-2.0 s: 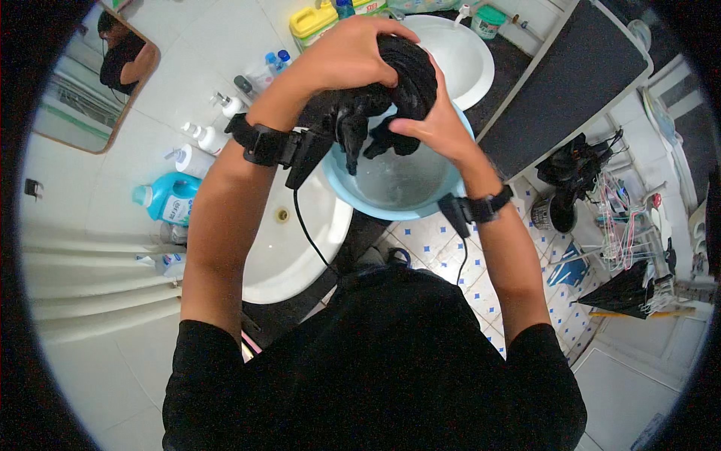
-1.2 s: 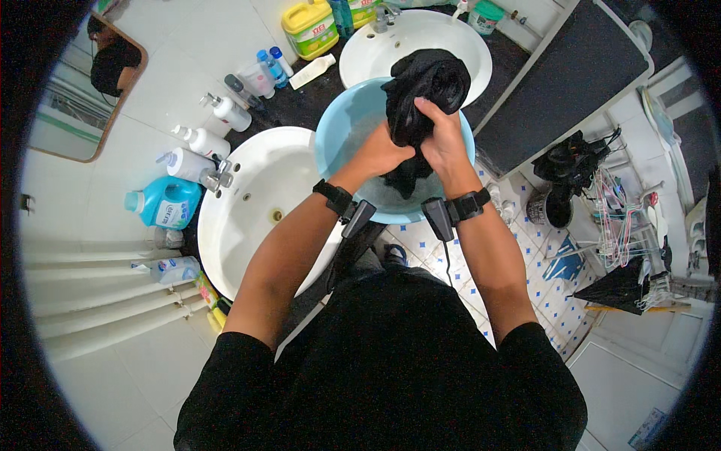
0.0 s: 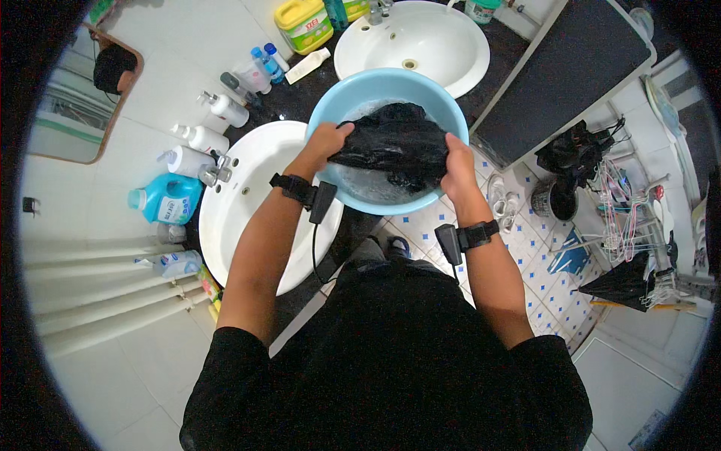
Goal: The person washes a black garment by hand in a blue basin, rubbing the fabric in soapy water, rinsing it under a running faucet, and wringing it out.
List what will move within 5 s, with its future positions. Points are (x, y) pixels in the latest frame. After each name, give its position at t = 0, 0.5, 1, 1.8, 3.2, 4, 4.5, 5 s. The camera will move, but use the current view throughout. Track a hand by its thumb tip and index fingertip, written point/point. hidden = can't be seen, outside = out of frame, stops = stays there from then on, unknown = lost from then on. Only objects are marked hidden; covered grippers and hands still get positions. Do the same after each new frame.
black garment: (394, 147) (393, 143) (400, 144) (385, 141) (415, 139) (405, 138) (389, 134) (385, 138)
left hand: (353, 123)/(346, 134) (374, 171)/(366, 150) (376, 186)/(382, 167) (309, 131)/(311, 132) (367, 131)/(352, 126) (337, 129)/(333, 133) (304, 119)/(307, 119) (283, 140)/(278, 139)
right hand: (447, 130)/(433, 130) (386, 179)/(384, 153) (396, 190)/(396, 186) (463, 144)/(464, 125) (493, 121)/(496, 117) (491, 127)/(484, 117) (474, 132)/(472, 124) (484, 115)/(487, 115)

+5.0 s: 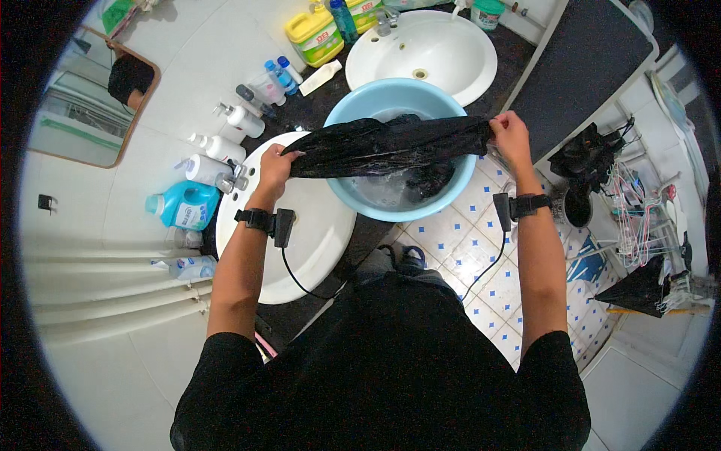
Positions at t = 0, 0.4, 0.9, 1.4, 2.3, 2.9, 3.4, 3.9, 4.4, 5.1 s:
black garment: (394, 147) (386, 150) (402, 143) (396, 150) (385, 170) (386, 165) (400, 116) (382, 133) (391, 146) (409, 159)
left hand: (296, 150)/(290, 150) (300, 152)/(299, 154) (285, 150)/(284, 145) (278, 170)/(281, 155) (280, 194)/(287, 175) (301, 137)/(300, 136) (246, 66)/(255, 67) (263, 68)/(269, 73) (367, 41)/(365, 45) (397, 148)/(414, 143)
right hand: (492, 120)/(494, 120) (470, 126)/(469, 117) (529, 106)/(522, 103) (535, 132)/(529, 126) (536, 162)/(529, 150) (487, 104)/(471, 108) (539, 86)/(527, 84) (484, 152)/(499, 149) (427, 78)/(425, 84) (416, 94)/(404, 90)

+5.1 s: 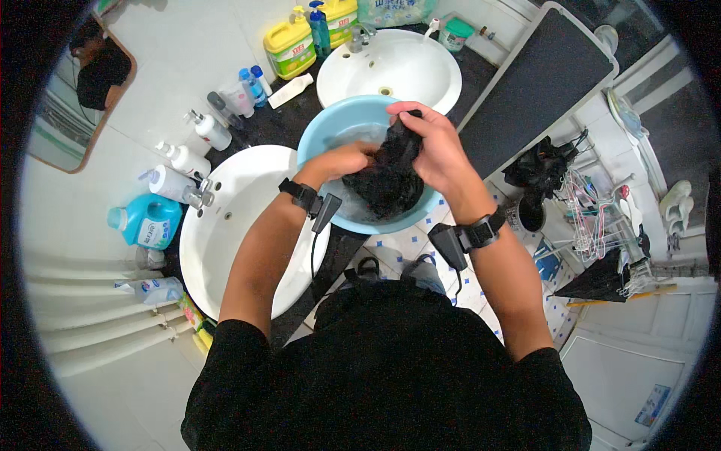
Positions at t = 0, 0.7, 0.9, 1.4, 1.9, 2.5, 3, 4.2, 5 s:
black garment: (389, 175) (399, 184) (398, 190) (390, 195) (392, 192) (392, 191) (388, 175) (378, 182) (378, 180)
left hand: (373, 164)/(388, 159) (371, 156)/(365, 161) (374, 185)/(367, 179) (362, 186)/(373, 184) (370, 161)/(378, 164) (384, 175)/(391, 166) (371, 138)/(371, 134) (369, 145)/(371, 144) (359, 146)/(370, 146)
right hand: (405, 113)/(394, 108) (455, 144)/(442, 143) (446, 170)/(435, 172) (423, 217)/(427, 201) (423, 212)/(422, 200) (426, 192)/(426, 180) (429, 172)/(434, 156) (387, 156)/(393, 152) (392, 137)/(403, 127)

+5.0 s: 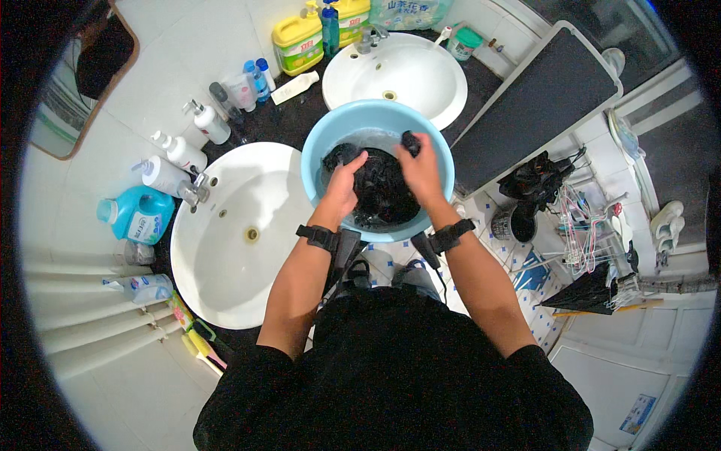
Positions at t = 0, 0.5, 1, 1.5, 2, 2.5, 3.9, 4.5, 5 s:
black garment: (381, 186) (366, 185) (385, 172) (377, 175) (377, 177) (378, 184) (372, 210) (379, 206) (390, 180)
left hand: (364, 151)/(374, 150) (351, 141)/(373, 138) (354, 144)/(358, 139) (365, 128)/(380, 130) (354, 130)/(382, 132) (362, 136)/(387, 137) (366, 144)/(386, 143) (372, 140)/(396, 139) (368, 135)/(394, 135)
right hand: (398, 144)/(409, 134) (369, 156)/(369, 138) (429, 125)/(428, 114) (384, 128)/(397, 124) (371, 129)/(381, 115) (383, 141)/(386, 118) (372, 150)/(377, 130) (387, 142)/(391, 126) (417, 120)/(416, 116)

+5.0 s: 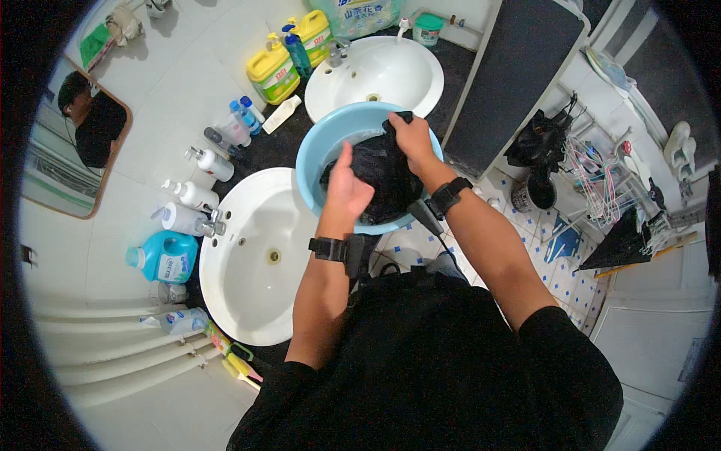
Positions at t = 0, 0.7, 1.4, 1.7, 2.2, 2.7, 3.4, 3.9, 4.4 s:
black garment: (381, 175) (374, 204) (373, 201) (375, 187) (370, 177) (367, 161) (372, 197) (379, 197) (373, 184)
left hand: (347, 139)/(372, 133) (349, 137)/(370, 131) (339, 137)/(358, 130) (346, 140)/(366, 133) (330, 141)/(357, 135) (353, 128)/(360, 120) (354, 134)/(354, 139) (376, 138)/(372, 131) (344, 151)/(337, 159)
right hand: (391, 112)/(392, 109) (358, 147)/(351, 123) (347, 137)/(356, 136) (363, 135)/(362, 119) (360, 126)/(367, 113) (352, 171)/(348, 149) (346, 175)/(347, 167) (354, 170)/(355, 164) (377, 173)/(376, 142)

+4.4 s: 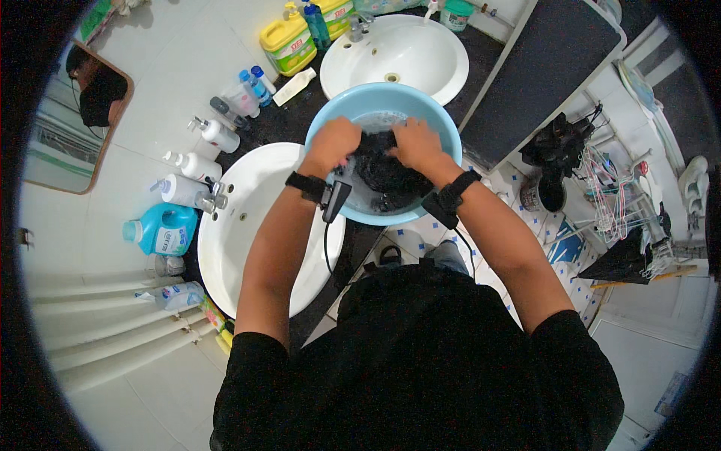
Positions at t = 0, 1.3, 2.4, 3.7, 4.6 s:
black garment: (385, 169) (383, 147) (384, 171) (379, 147) (366, 152)
left hand: (357, 132)/(350, 139) (372, 163)/(362, 133) (379, 177)/(373, 165) (369, 135)/(379, 108) (345, 126)/(368, 128)
right hand: (390, 159)/(392, 126) (398, 152)/(389, 124) (390, 167)/(389, 147) (411, 115)/(395, 110) (372, 165)/(364, 114)

